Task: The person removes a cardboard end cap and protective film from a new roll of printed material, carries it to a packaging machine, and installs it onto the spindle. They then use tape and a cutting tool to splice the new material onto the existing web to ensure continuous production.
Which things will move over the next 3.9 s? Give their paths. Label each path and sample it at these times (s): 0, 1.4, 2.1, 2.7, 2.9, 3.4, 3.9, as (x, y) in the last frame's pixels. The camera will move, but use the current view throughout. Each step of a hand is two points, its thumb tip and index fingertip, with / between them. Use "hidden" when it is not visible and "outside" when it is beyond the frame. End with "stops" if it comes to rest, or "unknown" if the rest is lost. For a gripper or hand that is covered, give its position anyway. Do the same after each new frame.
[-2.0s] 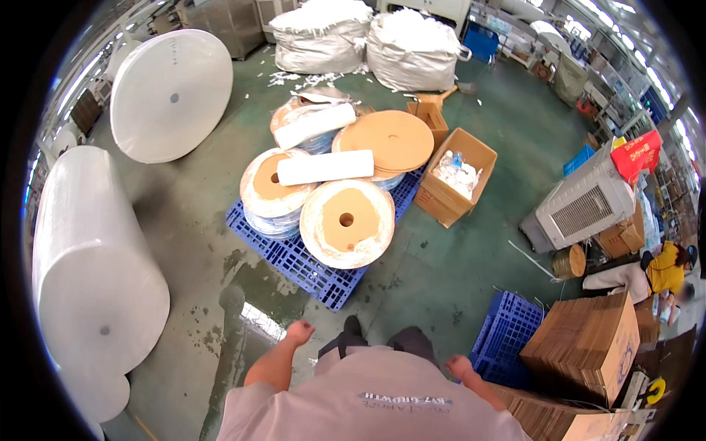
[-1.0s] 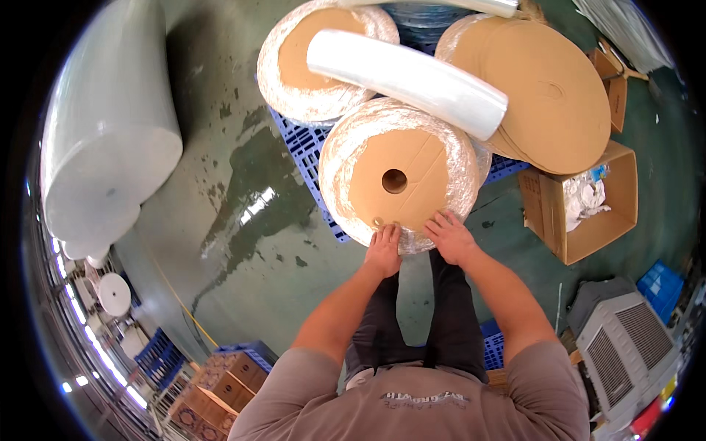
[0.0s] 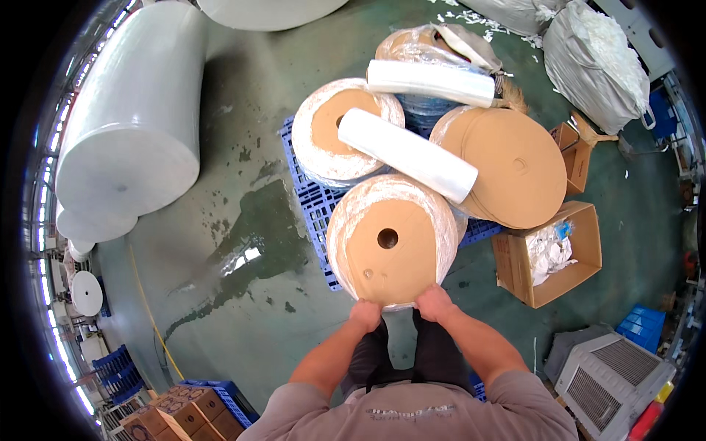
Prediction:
blue printed film roll: (390, 240) (415, 249) (401, 219) (440, 223) (439, 227) (421, 227) (417, 215)
round cardboard end cap: (387, 238) (387, 244) (403, 234) (414, 226) (417, 220) (394, 230) (385, 226)
clear plastic wrap: (395, 300) (403, 253) (391, 231) (411, 254) (403, 262) (356, 176) (380, 248)
left hand: (377, 315)/(376, 314) (381, 291)/(383, 291) (392, 259)/(389, 258) (392, 301)/(390, 311) (373, 318)/(371, 324) (323, 153)/(326, 133) (399, 270)/(393, 252)
right hand: (419, 307)/(423, 306) (428, 256)/(436, 245) (409, 211)/(438, 195) (459, 196)/(482, 189) (463, 200)/(485, 195) (439, 207)/(465, 197) (414, 254)/(404, 246)

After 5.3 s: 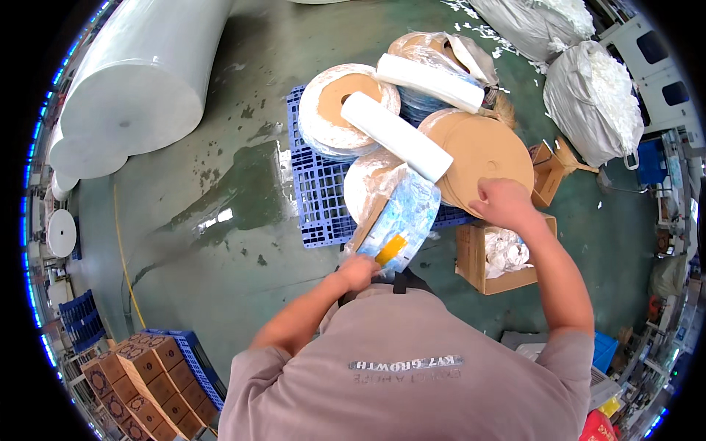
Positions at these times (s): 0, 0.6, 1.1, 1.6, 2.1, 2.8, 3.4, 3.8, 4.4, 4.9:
blue printed film roll: (399, 223) (398, 238) (405, 248) (385, 268) (414, 318) (394, 315) (385, 282) (393, 263) (400, 274) (405, 263)
round cardboard end cap: (370, 222) (369, 237) (379, 238) (363, 258) (360, 191) (488, 247) (463, 102) stops
clear plastic wrap: (410, 215) (415, 245) (456, 215) (404, 234) (367, 348) (367, 348) (367, 348) (414, 219) (414, 212) (444, 182)
left hand: (375, 275)/(375, 275) (387, 301)/(377, 298) (375, 312)/(368, 306) (354, 282)/(347, 279) (282, 236)/(289, 234) (386, 344)/(379, 322) (405, 298)/(383, 259) (415, 290)/(386, 247) (419, 321)/(392, 284) (428, 340)/(391, 296)
right hand: (468, 212)/(481, 202) (443, 236)/(445, 238) (493, 211)/(496, 210) (428, 271)/(433, 252) (429, 287)/(433, 273) (503, 282)/(501, 279) (394, 271)/(395, 251) (433, 232)/(435, 228) (405, 238)/(410, 223) (441, 184)/(445, 180)

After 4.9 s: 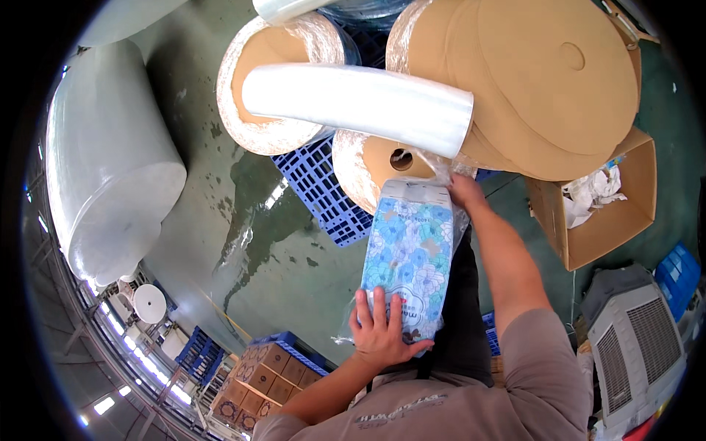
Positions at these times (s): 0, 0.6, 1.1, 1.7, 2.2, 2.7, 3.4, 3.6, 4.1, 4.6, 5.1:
blue printed film roll: (407, 262) (374, 274) (371, 257) (383, 255) (365, 245) (351, 234) (327, 203) (332, 202) (312, 302) (379, 293) (379, 293)
clear plastic wrap: (447, 182) (428, 243) (425, 287) (411, 326) (422, 298) (400, 300) (414, 303) (472, 275) (454, 343) (473, 372) (359, 169)
left hand: (430, 340)/(393, 296) (401, 336)/(355, 291) (391, 276)/(344, 230) (385, 235)/(348, 207) (377, 260)/(348, 224) (337, 210)/(305, 189) (330, 184)/(317, 158) (352, 183)/(341, 156) (325, 282)/(305, 261) (422, 346)/(438, 321) (291, 192)/(285, 189)
right hand: (443, 185)/(448, 181) (409, 284)/(412, 280) (417, 290)/(413, 296) (429, 312)/(425, 314) (444, 267)/(446, 259) (438, 276)/(432, 273) (476, 331)/(471, 327) (549, 290)/(546, 285) (456, 392)/(459, 394) (451, 327)/(458, 330) (435, 322)/(440, 311)

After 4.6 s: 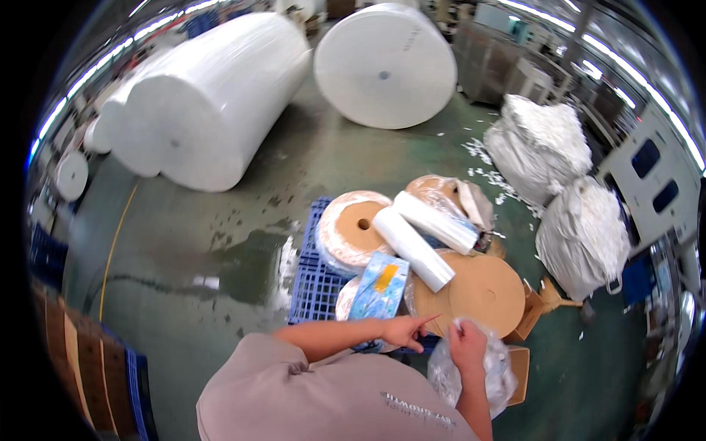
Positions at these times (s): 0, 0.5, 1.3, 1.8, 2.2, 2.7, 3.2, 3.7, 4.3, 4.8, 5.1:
blue printed film roll: (378, 293) (378, 293) (412, 277) (401, 283) (376, 307) (389, 321) (447, 389) outside (528, 439) (577, 408) (590, 404)
clear plastic wrap: (472, 373) (359, 169) (298, 258) (298, 258) (298, 258) (298, 258) hidden hidden hidden hidden hidden
left hand: (421, 346)/(438, 321) (291, 192)/(285, 188) (399, 249)/(408, 262) (374, 275)/(386, 286) (372, 286)/(383, 294) (395, 306)/(398, 318) (459, 384)/(450, 393) unknown
right hand: (451, 327)/(458, 330) (435, 322)/(439, 311) (429, 290)/(442, 286) (406, 311)/(410, 311) (398, 310)/(383, 304) (408, 328)/(394, 323) (438, 406)/(440, 389) outside outside (574, 422)/(569, 413) (586, 416)/(581, 408)

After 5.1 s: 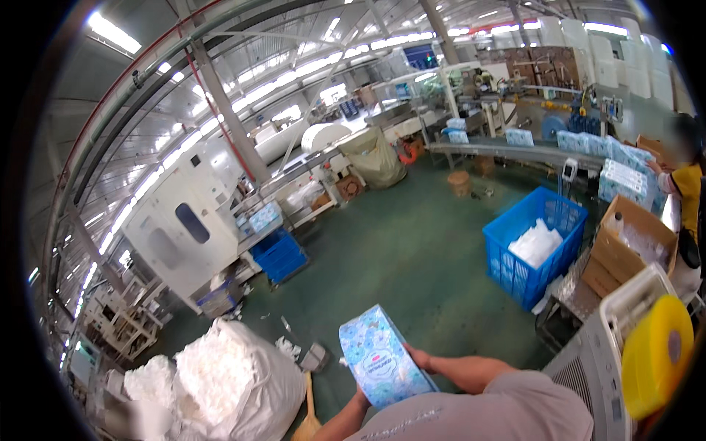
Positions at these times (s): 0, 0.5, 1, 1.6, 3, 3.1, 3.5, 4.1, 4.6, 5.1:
blue printed film roll: (383, 357) (393, 297) (421, 249) (452, 231) (477, 203) (480, 204) (492, 214) (517, 170) stops
left hand: (369, 360)/(388, 355) (380, 277)/(396, 279) (406, 214)/(417, 219) (443, 190)/(450, 197) (455, 212)/(453, 216) (451, 212)/(448, 217) (433, 208)/(430, 212) (422, 191)/(421, 195) (420, 193)/(421, 196) (407, 190)/(406, 194)
right hand: (403, 344)/(398, 355) (411, 274)/(403, 285) (432, 226)/(421, 231) (458, 204)/(455, 206) (463, 197)/(467, 194) (457, 199)/(463, 198) (472, 194)/(478, 193) (445, 187)/(447, 191) (476, 211)/(479, 215) (425, 171)/(428, 174)

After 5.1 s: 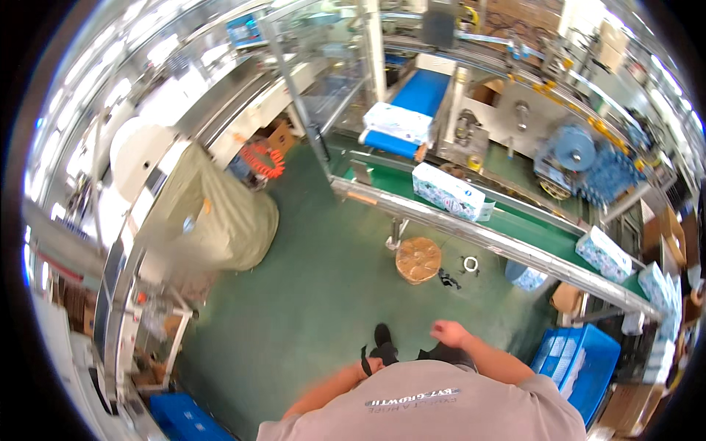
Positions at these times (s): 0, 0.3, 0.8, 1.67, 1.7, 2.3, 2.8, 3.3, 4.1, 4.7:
left hand: (386, 368)/(382, 368) (376, 362)/(375, 363) (354, 307)/(352, 310) (397, 145)/(397, 149) (403, 144)/(403, 148) (462, 147)/(462, 149) (464, 115)/(460, 119) (453, 114)/(451, 116) (504, 127)/(501, 128) (550, 178)/(549, 180)
right hand: (431, 334)/(433, 328) (434, 308)/(439, 295) (429, 261)/(441, 246) (500, 245)/(501, 251) (498, 247)/(499, 252) (498, 191)/(499, 202) (525, 198)/(526, 210) (515, 175)/(516, 184) (532, 192)/(530, 195) (529, 216)/(525, 219)

